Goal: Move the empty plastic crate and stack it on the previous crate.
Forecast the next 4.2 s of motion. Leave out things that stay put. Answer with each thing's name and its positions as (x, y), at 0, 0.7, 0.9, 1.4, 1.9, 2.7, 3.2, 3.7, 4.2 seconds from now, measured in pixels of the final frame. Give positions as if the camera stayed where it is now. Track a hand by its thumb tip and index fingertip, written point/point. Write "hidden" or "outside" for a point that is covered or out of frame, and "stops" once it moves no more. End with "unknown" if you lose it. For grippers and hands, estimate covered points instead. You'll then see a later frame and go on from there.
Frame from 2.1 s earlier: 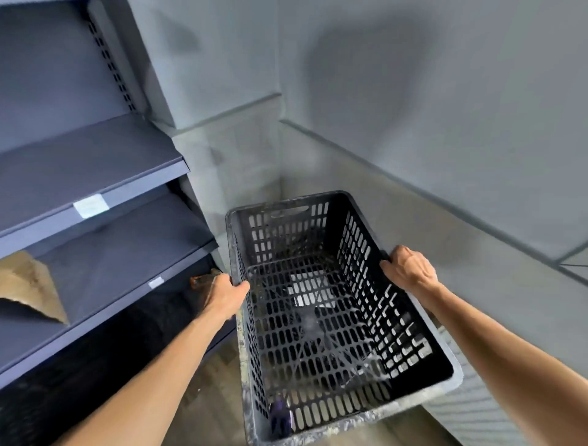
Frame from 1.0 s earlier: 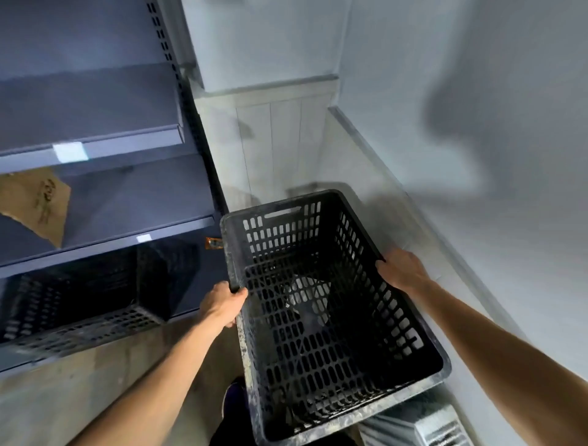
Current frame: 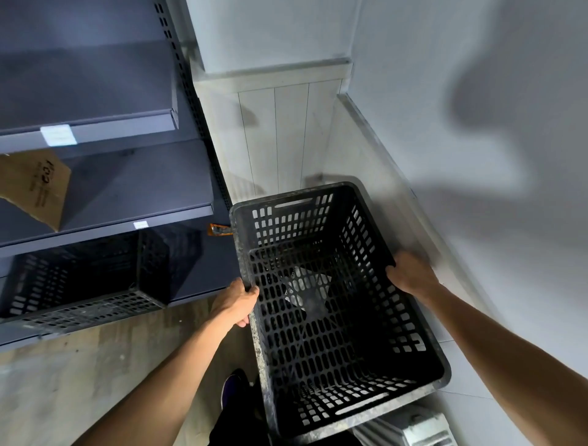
black plastic crate with worn rim: (326, 308) (324, 306) (325, 306) (321, 303) (303, 300) (298, 300) (295, 288) (297, 279) (301, 276)
left hand: (257, 286)/(245, 288) (255, 284)/(241, 285) (256, 281)/(240, 281) (256, 282)/(234, 256) (262, 283)/(261, 277) (253, 328)/(258, 316) (246, 300)/(258, 301) (244, 258)/(252, 257) (245, 260)/(255, 255)
right hand: (391, 268)/(395, 276) (397, 274)/(398, 269) (397, 274)/(398, 268) (386, 279)/(388, 264) (321, 309)/(329, 297) (256, 373)/(263, 390) (253, 357)/(268, 352) (263, 365)/(271, 354) (270, 365)/(279, 356)

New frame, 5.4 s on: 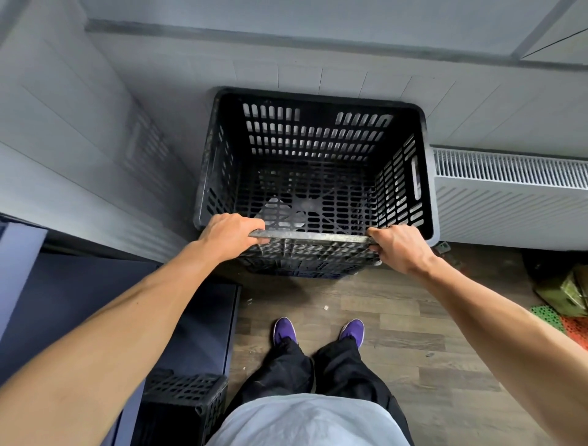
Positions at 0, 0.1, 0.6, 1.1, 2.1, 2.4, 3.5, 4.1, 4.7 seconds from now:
left hand: (265, 233)/(262, 224) (265, 237)/(260, 229) (263, 229)/(262, 221) (275, 234)/(272, 226) (262, 227)/(263, 221) (260, 234)/(263, 223) (264, 240)/(261, 231) (257, 238)/(258, 227) (276, 242)/(262, 236)
right hand: (372, 244)/(374, 235) (371, 245)/(374, 236) (376, 242)/(376, 234) (385, 240)/(386, 233) (375, 243)/(374, 233) (375, 247)/(371, 235) (376, 249)/(377, 241) (372, 247)/(376, 240) (368, 252)/(374, 245)

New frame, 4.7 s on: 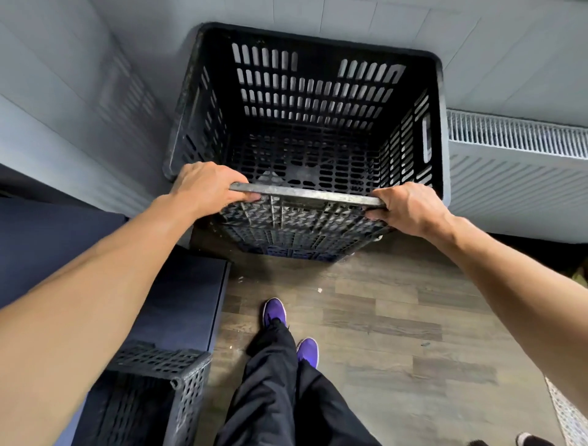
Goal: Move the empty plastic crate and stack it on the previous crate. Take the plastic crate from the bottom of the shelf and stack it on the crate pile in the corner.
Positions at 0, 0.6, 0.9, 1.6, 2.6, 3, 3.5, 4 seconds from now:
black plastic crate with worn rim: (311, 136) (311, 141) (312, 143) (317, 161) (309, 147) stops
left hand: (259, 192)/(246, 188) (261, 192)/(244, 196) (266, 179)/(246, 184) (262, 192)/(248, 187) (247, 202)/(243, 179) (229, 296)/(216, 275) outside outside
right hand: (367, 212)/(374, 204) (358, 209)/(370, 206) (359, 194)/(375, 196) (347, 206)/(351, 197) (295, 201)/(292, 177) (271, 247)/(255, 233) (229, 401)/(210, 392) outside

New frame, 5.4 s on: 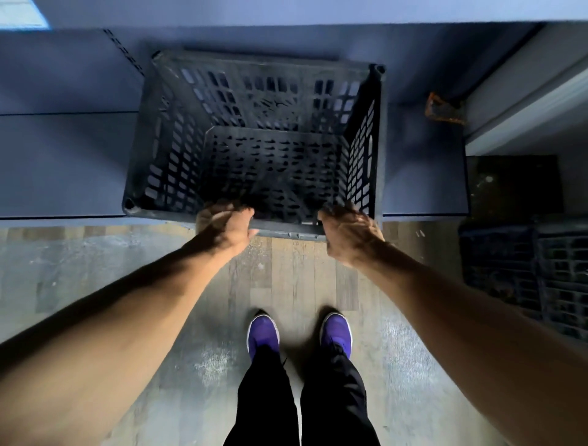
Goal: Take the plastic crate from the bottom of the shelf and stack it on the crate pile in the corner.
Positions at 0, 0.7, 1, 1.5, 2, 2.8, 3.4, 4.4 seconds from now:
black plastic crate with round emblem: (265, 152) (282, 190) (288, 205) (321, 338) hidden hidden hidden hidden
left hand: (256, 226)/(249, 205) (239, 261)/(249, 239) (256, 280)/(262, 253) (284, 352)/(295, 301) unknown
right hand: (336, 242)/(315, 203) (318, 277)/(320, 252) (341, 276)/(346, 268) (376, 403)/(390, 362) unknown

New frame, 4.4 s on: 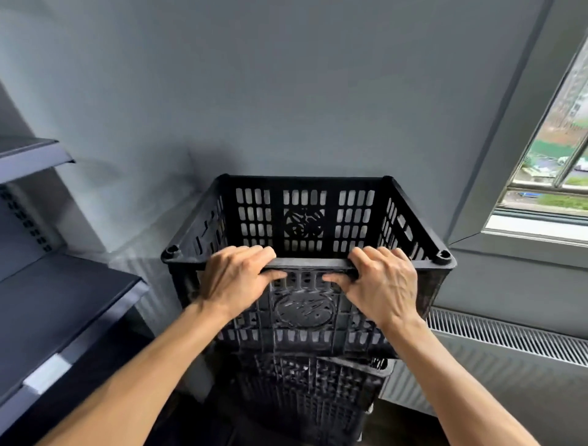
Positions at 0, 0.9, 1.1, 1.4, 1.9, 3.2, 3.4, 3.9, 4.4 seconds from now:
black plastic crate with round emblem: (306, 262) (293, 257) (289, 258) (285, 261) (294, 261) (286, 267) stops
left hand: (290, 271)/(269, 262) (279, 270)/(269, 261) (277, 269)/(269, 263) (269, 277)/(262, 268) (279, 275)/(272, 266) (249, 276)/(247, 269) (249, 276)/(243, 270) (252, 274)/(242, 270) (244, 239)/(246, 242)
right hand: (324, 271)/(358, 269) (306, 275)/(336, 278) (308, 275)/(339, 280) (301, 283)/(333, 292) (310, 280)/(344, 290) (279, 281)/(314, 289) (280, 280)/(313, 290) (288, 283)/(315, 288) (339, 258)/(363, 281)

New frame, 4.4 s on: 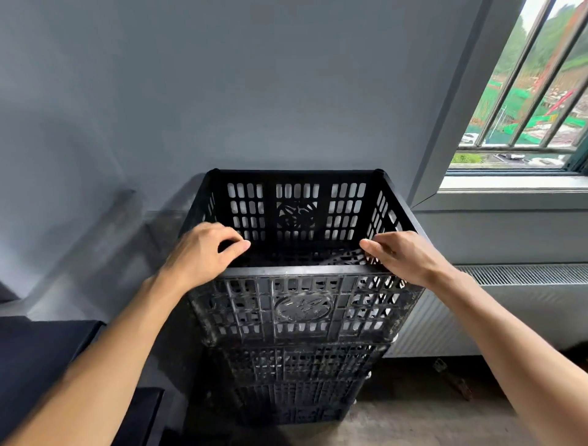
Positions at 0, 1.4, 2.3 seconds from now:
left hand: (247, 241)/(241, 243) (210, 235)/(211, 227) (236, 236)/(241, 227)
right hand: (363, 241)/(386, 259) (407, 237)/(384, 218) (379, 236)/(369, 227)

